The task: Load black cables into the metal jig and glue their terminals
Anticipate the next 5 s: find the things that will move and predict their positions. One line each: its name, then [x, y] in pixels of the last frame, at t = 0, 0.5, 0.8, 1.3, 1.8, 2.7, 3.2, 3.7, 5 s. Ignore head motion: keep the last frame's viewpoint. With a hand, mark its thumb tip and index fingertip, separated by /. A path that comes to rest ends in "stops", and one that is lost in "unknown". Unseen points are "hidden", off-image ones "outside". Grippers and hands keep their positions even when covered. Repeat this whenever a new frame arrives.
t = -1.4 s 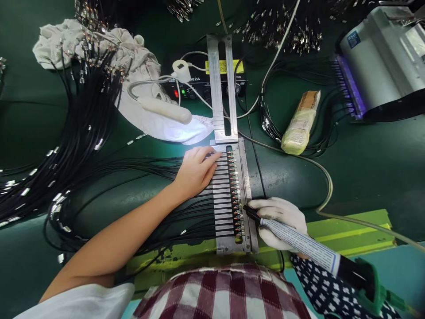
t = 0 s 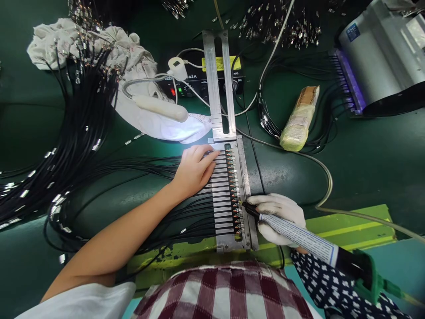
glue syringe with white label: [307, 242] [317, 257] [309, 255] [309, 253] [309, 254] [308, 252] [314, 268] [310, 262] [310, 261]
right hand: [258, 220]/[257, 214] [264, 232]/[263, 223] [258, 230]/[258, 224] [258, 229]/[258, 221] [260, 231]/[259, 225] [258, 227]/[258, 222] [262, 239]/[261, 232] [258, 235]/[258, 228] [259, 235]/[258, 227]

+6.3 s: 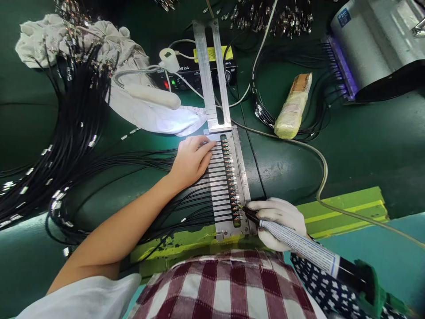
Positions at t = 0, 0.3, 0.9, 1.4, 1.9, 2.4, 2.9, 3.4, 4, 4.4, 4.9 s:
glue syringe with white label: [306, 247] [308, 249] [306, 245] [315, 260] [308, 253] [310, 256] [311, 256] [309, 253] [318, 269] [311, 264] [313, 267]
right hand: [258, 226]/[257, 220] [258, 227]/[258, 221] [259, 224]/[257, 219] [263, 235]/[261, 226] [259, 231]/[258, 226] [261, 233]/[259, 228] [261, 233]/[259, 227] [261, 231]/[258, 224] [266, 244]/[263, 233] [259, 240]/[258, 232] [260, 242]/[259, 234]

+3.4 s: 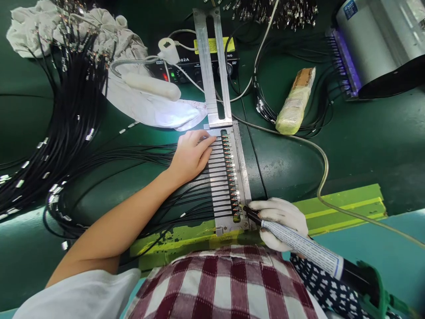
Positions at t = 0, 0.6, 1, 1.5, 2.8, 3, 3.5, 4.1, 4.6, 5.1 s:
glue syringe with white label: [309, 248] [318, 263] [311, 259] [312, 261] [314, 272] [311, 269] [313, 272] [313, 271] [311, 268] [309, 267]
right hand: [261, 226]/[259, 219] [265, 239]/[263, 228] [259, 235]/[258, 227] [260, 237]/[259, 229] [264, 245]/[261, 236] [260, 244]/[258, 236] [261, 246]/[258, 237] [261, 246]/[259, 237] [260, 243]/[258, 234] [261, 242]/[259, 235]

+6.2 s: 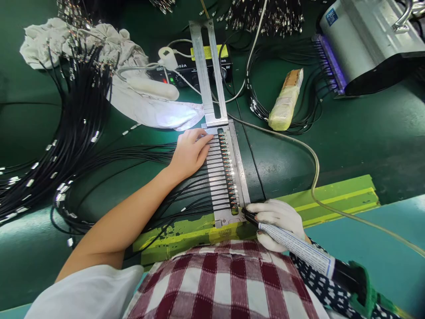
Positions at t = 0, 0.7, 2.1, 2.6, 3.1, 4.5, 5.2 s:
glue syringe with white label: [302, 248] [361, 165] [306, 149] [282, 93] hidden [293, 59] [293, 59]
tape-wrapped cardboard sleeve: [286, 100] [299, 99] [241, 194] [262, 164] [298, 99] stops
hinged slotted metal jig: [226, 174] [226, 174] [226, 174] [226, 174] [226, 174] [230, 178] [236, 168]
bunch of black cables: [114, 177] [114, 177] [114, 177] [114, 177] [114, 177] [114, 177] [131, 208]
left hand: [208, 145]/[214, 137] [290, 124]/[284, 105] [208, 219]/[219, 188] [229, 200]/[236, 173] [209, 160]/[202, 141] [210, 255]/[216, 223] [200, 278]/[217, 222]
right hand: [257, 231]/[255, 223] [406, 149]/[381, 146] [402, 154]/[316, 117] [276, 159]/[262, 143] [276, 70]/[281, 59] [255, 210]/[251, 198] [267, 192]/[245, 189]

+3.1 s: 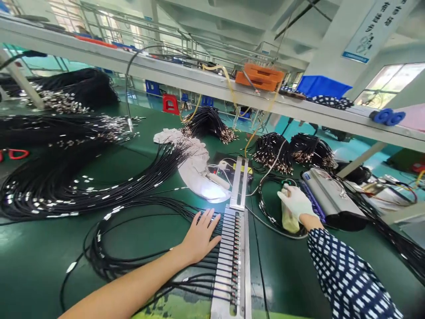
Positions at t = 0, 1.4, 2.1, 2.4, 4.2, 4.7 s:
hinged slotted metal jig: [233, 260] [233, 262] [240, 252] [253, 250] [393, 268] [389, 268]
silver UV curing lamp: [334, 199] [334, 199] [334, 199] [334, 199] [334, 199] [348, 193]
bunch of black cables: [136, 245] [136, 245] [148, 256] [167, 257] [333, 279] [327, 277]
left hand: [220, 236]/[221, 216] outside/[212, 317] outside/[220, 304] outside/[186, 303] [261, 225]/[250, 232] [259, 223]/[249, 230]
right hand: [276, 191]/[278, 187] [254, 312]/[251, 296] [269, 282]/[248, 278] [275, 280]/[268, 273] [383, 219]/[389, 218] [363, 185]/[367, 184]

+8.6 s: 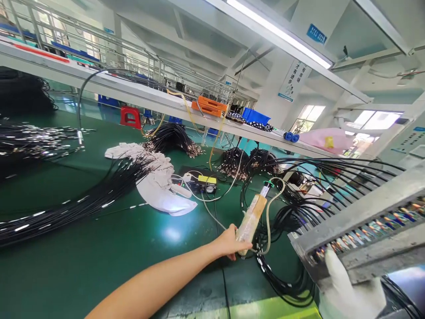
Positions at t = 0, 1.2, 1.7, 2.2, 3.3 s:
glue syringe with white label: [264, 191] [261, 207] [249, 196] [239, 186] [239, 186]
tape-wrapped cardboard sleeve: [251, 224] [221, 227] [239, 199] [243, 203] [243, 203]
hinged slotted metal jig: [365, 232] [353, 233] hidden hidden [197, 264]
bunch of black cables: [309, 204] [291, 222] [238, 255] [177, 294] [84, 302]
left hand: [250, 245]/[240, 235] [203, 244]/[214, 230] [241, 209]/[237, 206] [145, 247]/[141, 257] [82, 233]/[67, 233]
right hand: [322, 247]/[333, 252] [321, 253]/[325, 257] unknown

